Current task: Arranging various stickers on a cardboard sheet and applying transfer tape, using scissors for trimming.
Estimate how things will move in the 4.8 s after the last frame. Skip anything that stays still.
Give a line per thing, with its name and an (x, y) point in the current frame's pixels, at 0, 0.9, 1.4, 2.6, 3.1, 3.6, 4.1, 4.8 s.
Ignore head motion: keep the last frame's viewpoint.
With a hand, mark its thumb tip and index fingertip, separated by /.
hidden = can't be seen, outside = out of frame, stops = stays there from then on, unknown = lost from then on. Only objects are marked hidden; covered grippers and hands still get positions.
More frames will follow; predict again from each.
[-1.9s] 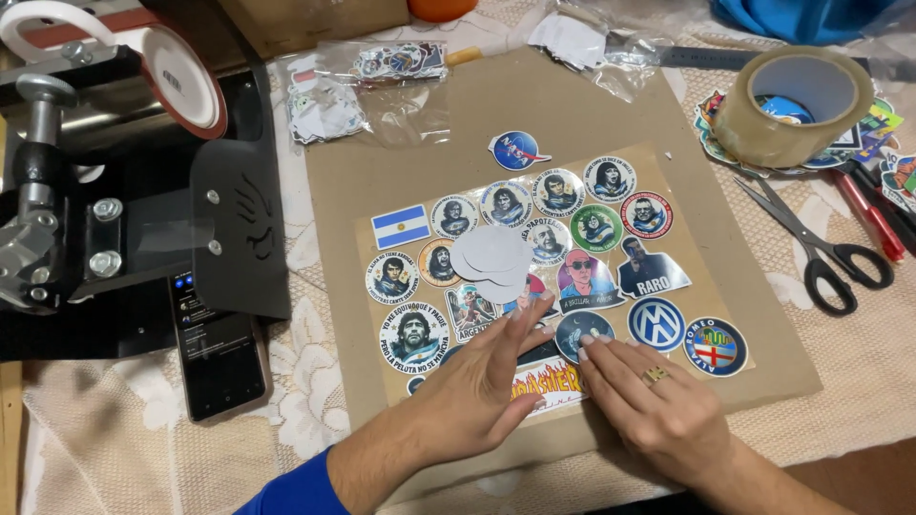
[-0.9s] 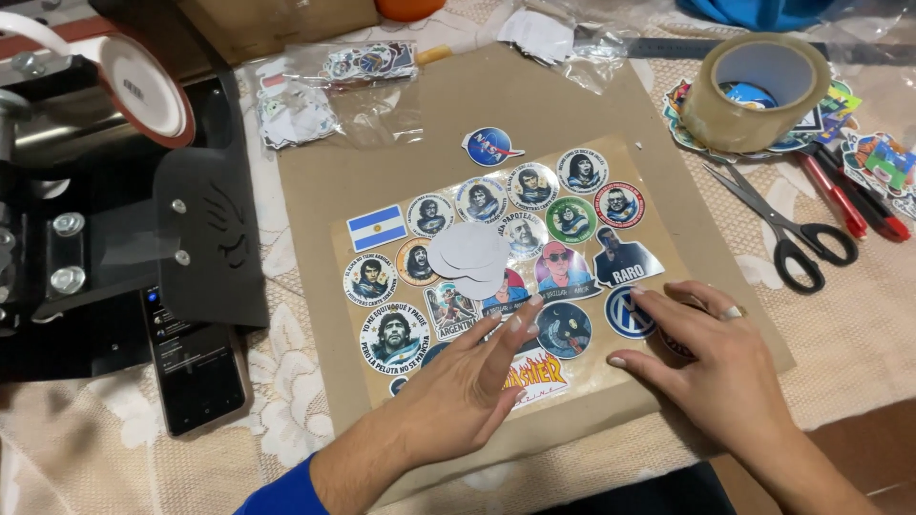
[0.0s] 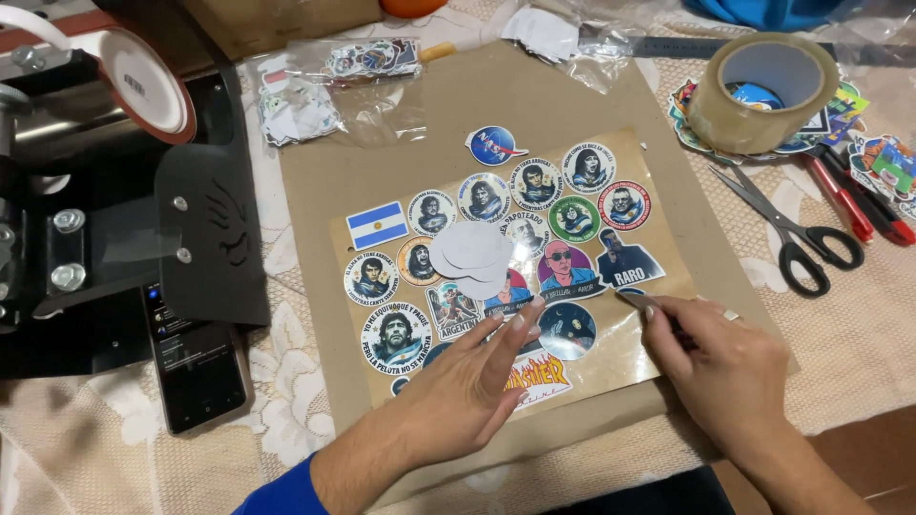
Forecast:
round blue Volkswagen sticker: (633, 299) (626, 305) (624, 295) (631, 270) (612, 310) (618, 310) stops
round Alfa Romeo sticker: (697, 329) (697, 329) (697, 329) (697, 329) (697, 329) (696, 324) (695, 320) (701, 303)
left hand: (520, 391)/(522, 327) (520, 390)/(528, 324) (523, 383)/(530, 324) (610, 364)/(562, 262) (579, 353)/(593, 286) (594, 374)/(617, 305) (570, 352)/(598, 284) (672, 358)/(688, 218)
right hand: (657, 307)/(652, 306) (659, 321)/(636, 303) (639, 316)/(627, 300) (656, 289)/(640, 266) (628, 333)/(618, 303) (641, 350)/(616, 310) (702, 327)/(689, 280) (689, 299)/(675, 309)

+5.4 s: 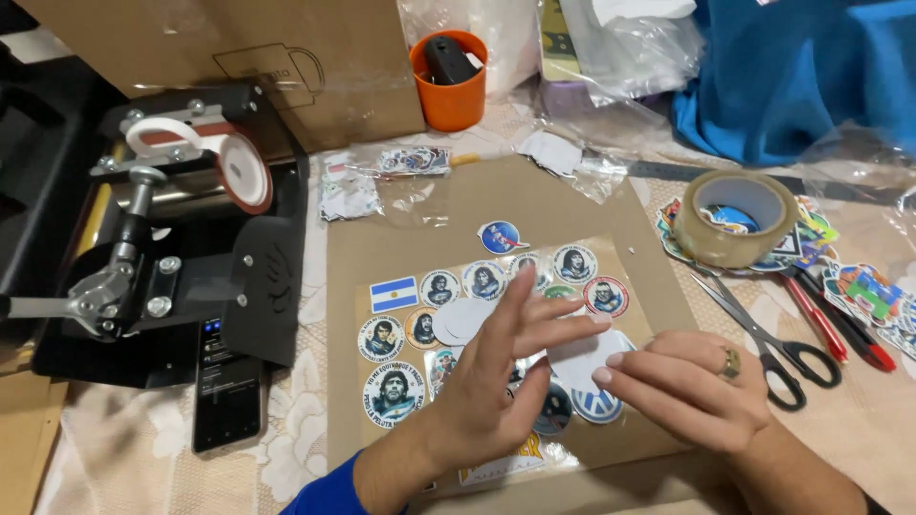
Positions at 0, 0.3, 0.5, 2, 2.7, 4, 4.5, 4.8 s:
round Alfa Romeo sticker: (590, 358) (597, 364) (597, 372) (587, 325) (650, 384) (584, 337) (637, 353) (649, 373)
left hand: (545, 358)/(526, 272) (554, 392)/(535, 396) (547, 430)/(536, 409) (564, 349)/(467, 249) (564, 354)/(517, 272) (568, 357)/(502, 270) (575, 367)/(518, 277) (568, 359)/(519, 276)
right hand: (627, 376)/(601, 365) (647, 425)/(610, 399) (647, 426)/(609, 397) (596, 333)/(591, 310) (645, 374)/(632, 349) (603, 359)/(612, 364) (652, 340)/(639, 327) (652, 357)/(643, 329)

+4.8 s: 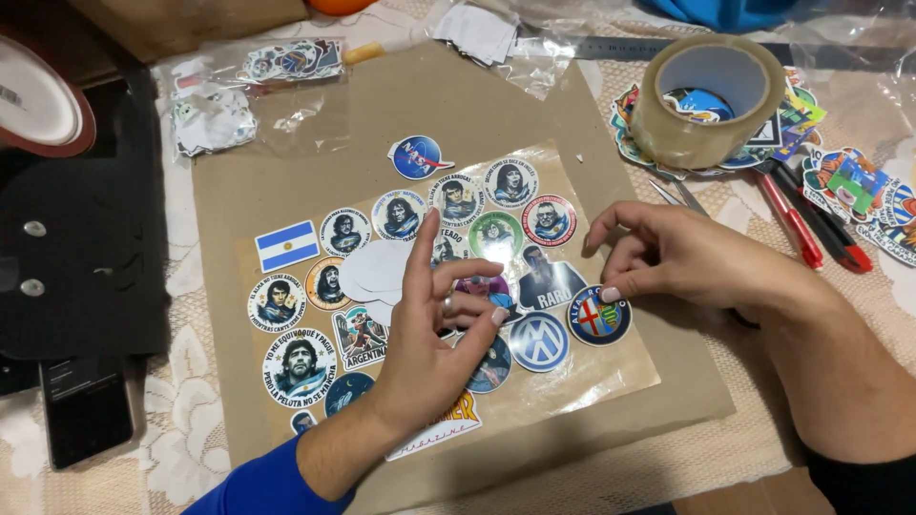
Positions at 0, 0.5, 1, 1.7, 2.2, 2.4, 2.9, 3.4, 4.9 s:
roll of clear packing tape: (707, 100) (707, 100) (707, 100) (707, 100) (705, 103) (722, 88) outside (633, 115) (602, 102)
small stack of round stickers: (374, 273) (374, 273) (374, 273) (374, 273) (374, 273) (374, 273) (374, 273) hidden (359, 288)
left hand: (498, 314)/(429, 214) (498, 314)/(432, 215) (498, 313)/(437, 215) (502, 318)/(504, 267) (504, 324)/(517, 298) (507, 329)/(523, 311) (510, 331)/(525, 322) (395, 327)/(415, 317) (264, 329)/(206, 266)
right hand: (603, 292)/(593, 258) (600, 305)/(595, 268) (597, 311)/(595, 264) (606, 324)/(603, 273) (686, 162)/(698, 114) (702, 142)/(727, 105) outside (649, 189)/(636, 155) (352, 344)/(341, 271)

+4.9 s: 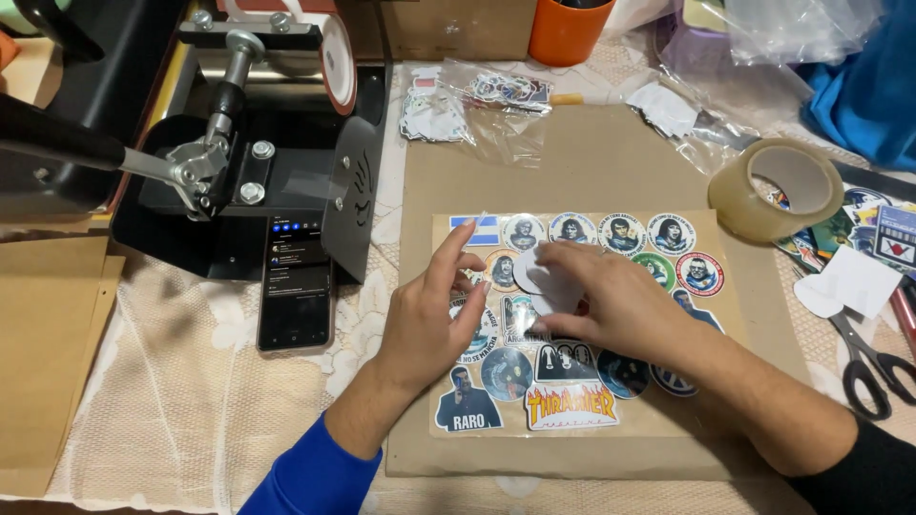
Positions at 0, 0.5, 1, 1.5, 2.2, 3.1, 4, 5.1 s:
small stack of round stickers: (547, 279) (546, 282) (543, 275) (580, 229) (608, 273) (599, 293) (650, 250) (596, 177)
left hand: (481, 286)/(471, 224) (484, 288)/(470, 223) (490, 295)/(480, 230) (487, 296)/(473, 230) (565, 301)/(548, 232) (573, 307)/(560, 234) (583, 503)/(584, 382) (580, 479)/(590, 403)
right hand: (536, 321)/(539, 261) (554, 330)/(537, 267) (564, 305)/(532, 264) (572, 233)/(566, 197) (632, 273)/(622, 265) (597, 301)/(598, 270) (656, 250)/(663, 230) (632, 410)/(637, 394)

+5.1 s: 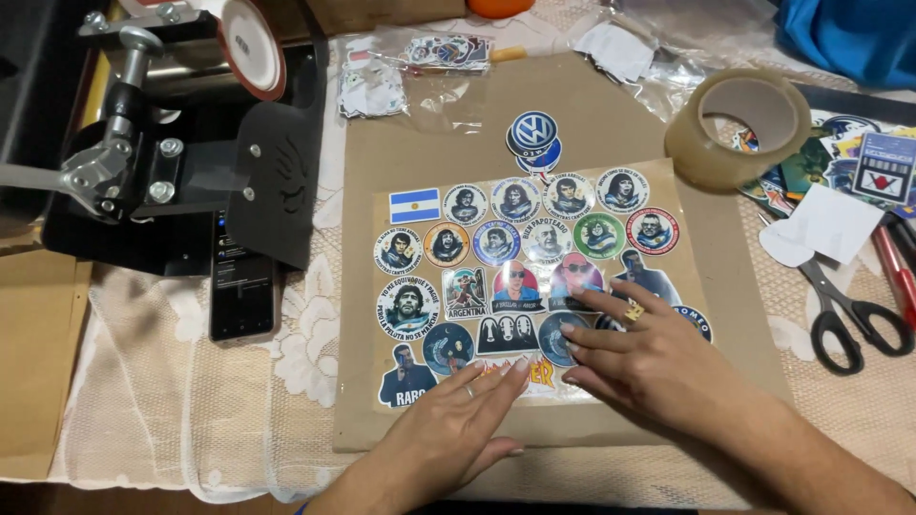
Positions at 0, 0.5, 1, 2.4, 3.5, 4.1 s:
brown sheet covered in stickers: (535, 282) (535, 282) (529, 282) (549, 264) (540, 249) (515, 238)
left hand: (520, 444)/(521, 370) (366, 356)/(328, 301) (377, 326)/(316, 269) (372, 386)/(328, 306) (335, 271)/(256, 205) (309, 252)/(219, 185)
right hand: (564, 375)/(574, 358) (696, 242)/(711, 199) (697, 235)/(710, 207) (701, 223)/(695, 224) (751, 234)/(742, 211) (727, 235)/(702, 231)

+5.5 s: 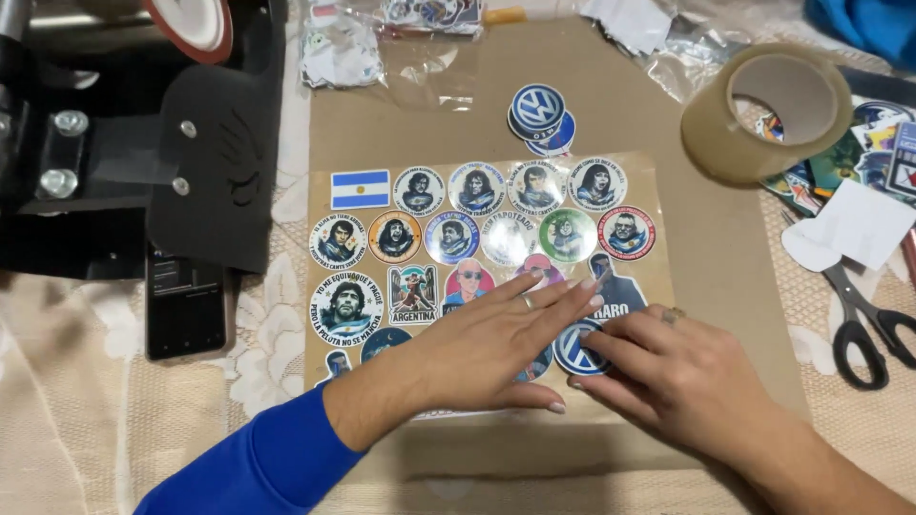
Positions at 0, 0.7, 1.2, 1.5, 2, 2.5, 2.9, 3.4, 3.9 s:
round blue Volkswagen sticker: (581, 348) (586, 332) (610, 340) (572, 307) (568, 293) (571, 305) (583, 322) (572, 338) (602, 361)
left hand: (561, 414)/(592, 289) (560, 415)/(595, 288) (575, 397)/(577, 242) (549, 313)/(533, 201) (544, 303)/(537, 207) (550, 319)/(543, 228) (559, 336)/(554, 239) (569, 342)/(562, 252) (579, 362)/(585, 261)
right hand: (581, 379)/(587, 345) (603, 346)/(601, 336) (622, 356)/(639, 340) (602, 360)/(599, 335) (592, 341)/(595, 339) (609, 383)/(601, 343) (593, 394)/(588, 356) (605, 412)/(578, 356) (631, 379)/(629, 367)

